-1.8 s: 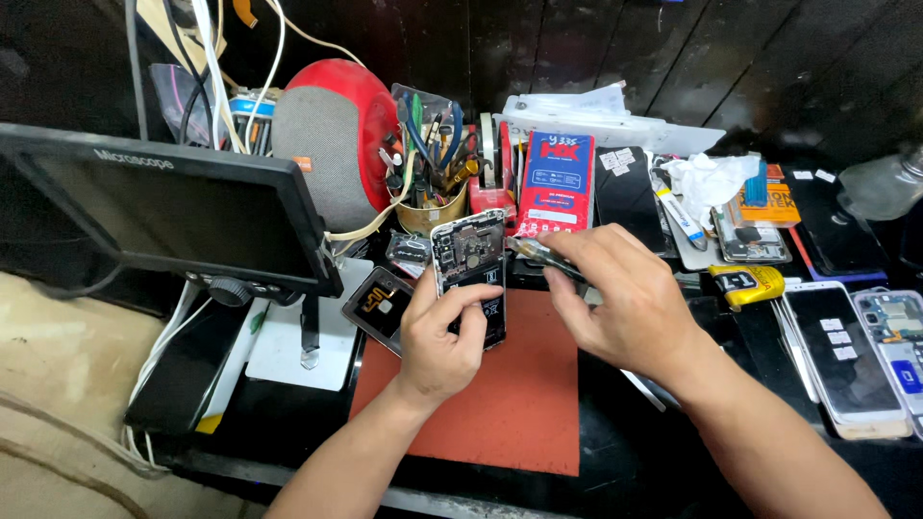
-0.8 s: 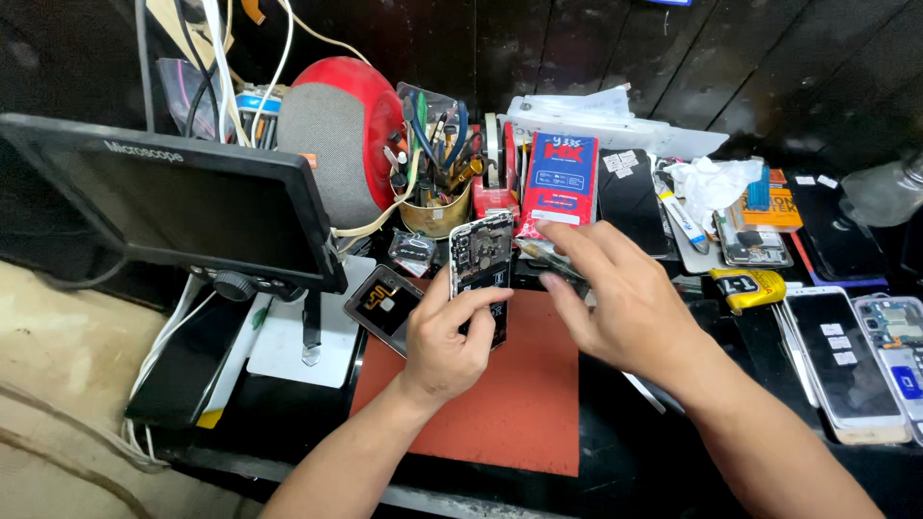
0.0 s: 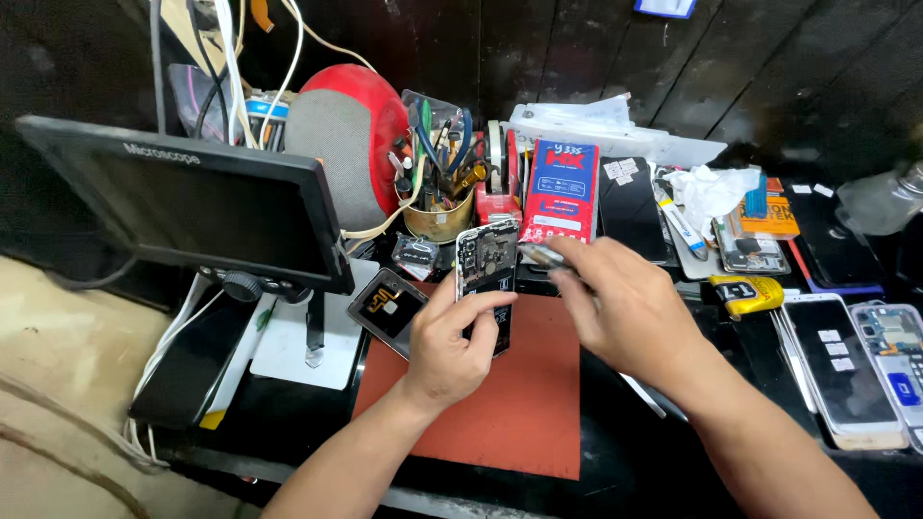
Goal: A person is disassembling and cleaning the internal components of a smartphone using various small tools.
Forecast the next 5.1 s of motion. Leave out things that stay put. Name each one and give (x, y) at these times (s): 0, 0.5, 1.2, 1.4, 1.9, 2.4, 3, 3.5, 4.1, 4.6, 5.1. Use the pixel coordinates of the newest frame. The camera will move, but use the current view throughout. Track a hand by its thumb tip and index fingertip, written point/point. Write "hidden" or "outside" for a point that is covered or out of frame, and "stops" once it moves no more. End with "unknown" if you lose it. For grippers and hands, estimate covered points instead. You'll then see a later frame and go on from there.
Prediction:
craft knife with dark handle: (560, 262) (558, 262) (531, 293) (528, 302) (523, 293) (521, 293) (522, 293) (547, 272) stops
left hand: (482, 304)/(513, 298) (486, 301)/(516, 291) (478, 282)/(485, 275) (476, 283)/(482, 284) (457, 271)/(468, 276) (462, 274)/(474, 277) (465, 277)/(475, 277) (466, 299)/(490, 302) (466, 299)/(492, 302) (477, 298)/(505, 302) (476, 300)/(505, 305)
right hand: (557, 273)/(546, 242) (565, 265)/(555, 242) (530, 298)/(515, 284) (526, 305)/(511, 291) (519, 305)/(508, 289) (521, 304)/(510, 289) (527, 296)/(514, 287) (554, 280)/(540, 279) (547, 286)/(530, 281) (550, 279)/(537, 253) (540, 289)/(528, 248)

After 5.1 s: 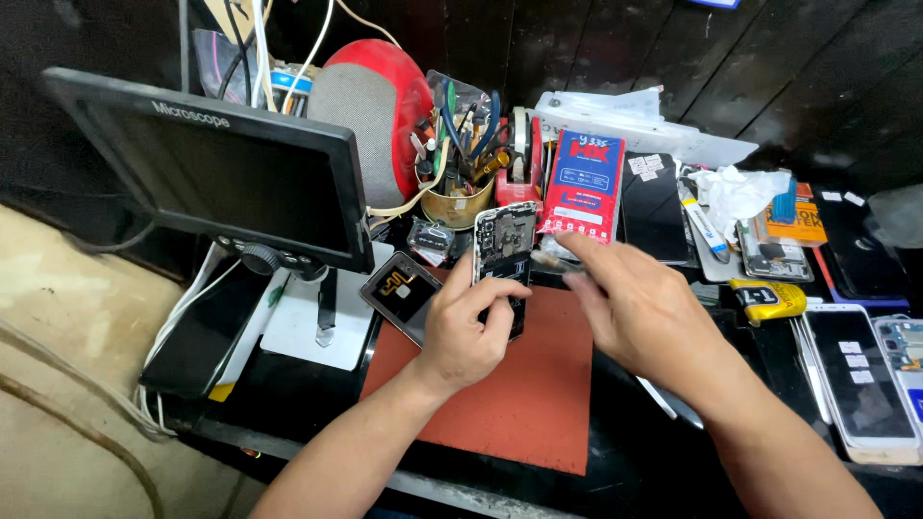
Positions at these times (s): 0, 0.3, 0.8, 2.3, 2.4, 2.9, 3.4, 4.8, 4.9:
opened smartphone with exposed battery: (502, 271) (499, 270) (499, 271) (505, 277) (504, 276) (502, 280) (498, 282) (476, 259) (477, 259)
craft knife with dark handle: (571, 267) (570, 265) (567, 267) (568, 272) (568, 274) (575, 260) (555, 277) (560, 272) (560, 272)
left hand: (496, 290)/(526, 296) (495, 288)/(523, 293) (493, 290)/(524, 292) (501, 291)/(532, 293) (498, 288)/(528, 290) (491, 287)/(518, 286) (498, 278)/(502, 263) (448, 257)/(488, 244) (447, 257)/(487, 243)
right hand: (565, 282)/(555, 239) (563, 281)/(551, 235) (558, 277)/(549, 234) (566, 286)/(561, 258) (567, 282)/(563, 261) (584, 268)/(573, 247) (557, 287)/(541, 274) (563, 282)/(550, 272) (566, 280)/(553, 269)

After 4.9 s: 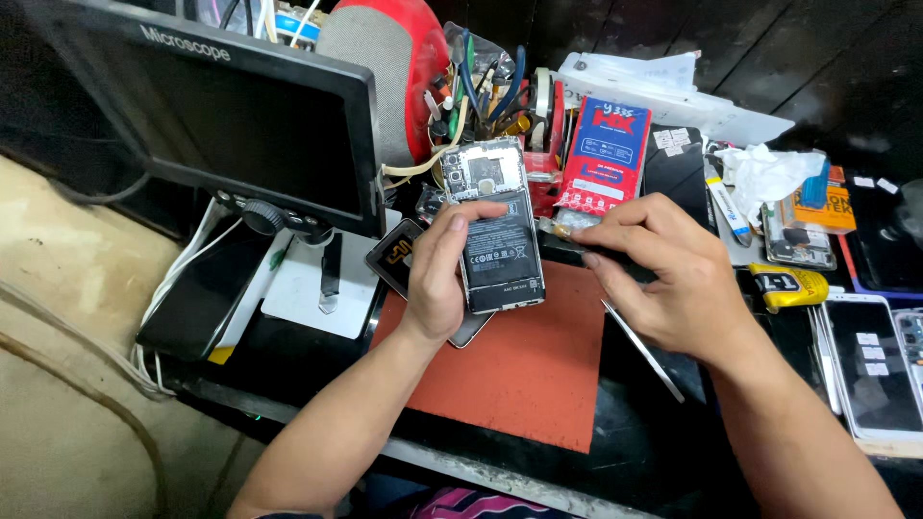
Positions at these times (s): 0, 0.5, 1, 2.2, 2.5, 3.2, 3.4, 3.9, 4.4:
opened smartphone with exposed battery: (495, 225) (513, 238) (515, 242) (512, 241) (512, 240) (510, 240) (511, 241) (484, 211) (481, 209)
craft knife with dark handle: (584, 242) (576, 256) (569, 270) (570, 258) (570, 257) (572, 257) (571, 257) (594, 252) (590, 266)
left hand: (463, 221)/(506, 208) (515, 244)/(528, 226) (524, 252)/(525, 244) (504, 231)/(515, 234) (507, 233)/(514, 232) (505, 229)/(516, 232) (506, 230)/(517, 232) (480, 228)/(482, 176) (475, 229)/(476, 170)
right hand: (589, 252)/(577, 239) (583, 262)/(568, 258) (572, 274)/(557, 271) (572, 265)/(561, 252) (570, 262)/(558, 252) (570, 264)/(561, 252) (573, 264)/(564, 251) (600, 265)/(590, 251) (591, 275)/(579, 263)

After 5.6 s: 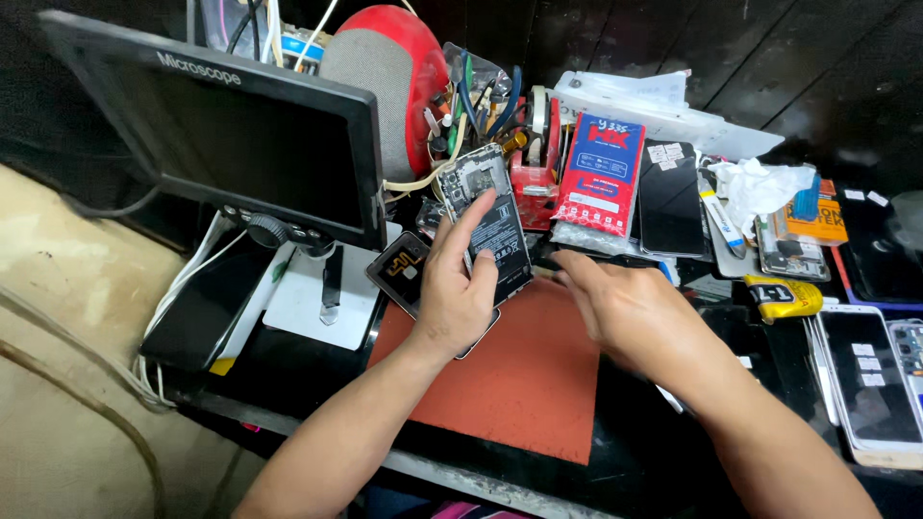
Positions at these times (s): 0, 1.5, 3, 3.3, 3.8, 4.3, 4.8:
opened smartphone with exposed battery: (485, 226) (512, 255) (493, 239) (484, 232) (484, 230) stops
craft knife with dark handle: (567, 278) (575, 272) (589, 268) (596, 286) (591, 289) (575, 286) (575, 290)
left hand: (484, 253)/(492, 192) (527, 264)/(533, 247) (493, 252)/(499, 207) (478, 251)/(480, 194) (479, 253)/(483, 195) (486, 263)/(492, 199) (486, 263)/(487, 198)
right hand: (567, 284)/(556, 258) (574, 279)/(559, 264) (589, 276)/(573, 258) (601, 292)/(592, 282) (592, 298)/(581, 282) (566, 295)/(559, 277) (561, 304)/(556, 270)

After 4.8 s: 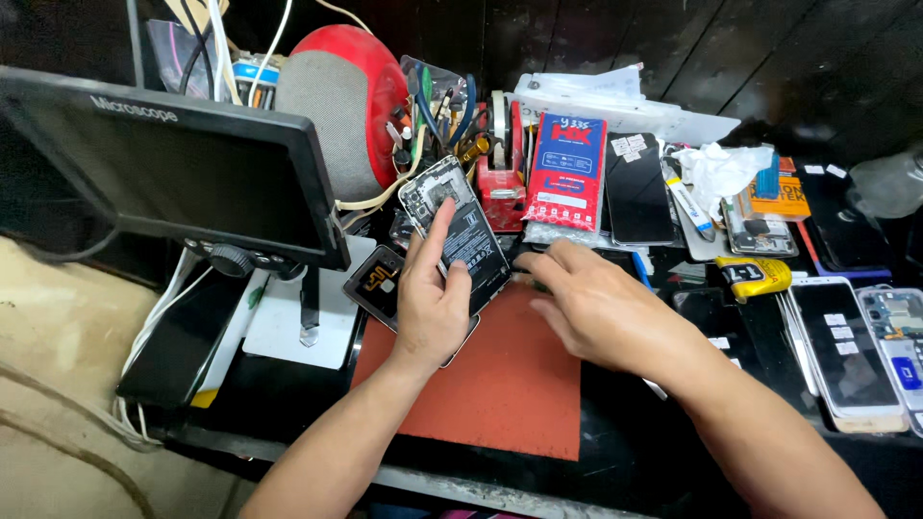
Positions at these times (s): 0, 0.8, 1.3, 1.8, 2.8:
opened smartphone with exposed battery: (456, 234) (453, 232) (494, 274) (575, 312) (607, 336)
craft knife with dark handle: (544, 285) (546, 285) (636, 310) hidden hidden
phone back cover: (392, 293) (392, 293) (392, 293) (392, 293) (445, 303)
left hand: (455, 267)/(448, 204) (452, 265)/(440, 202) (486, 284)/(467, 212) (568, 329)/(551, 261) (496, 387)/(481, 394)
right hand: (531, 301)/(524, 268) (549, 296)/(551, 290) (641, 314)/(632, 296) (637, 351)/(632, 300) (621, 348)/(613, 317)

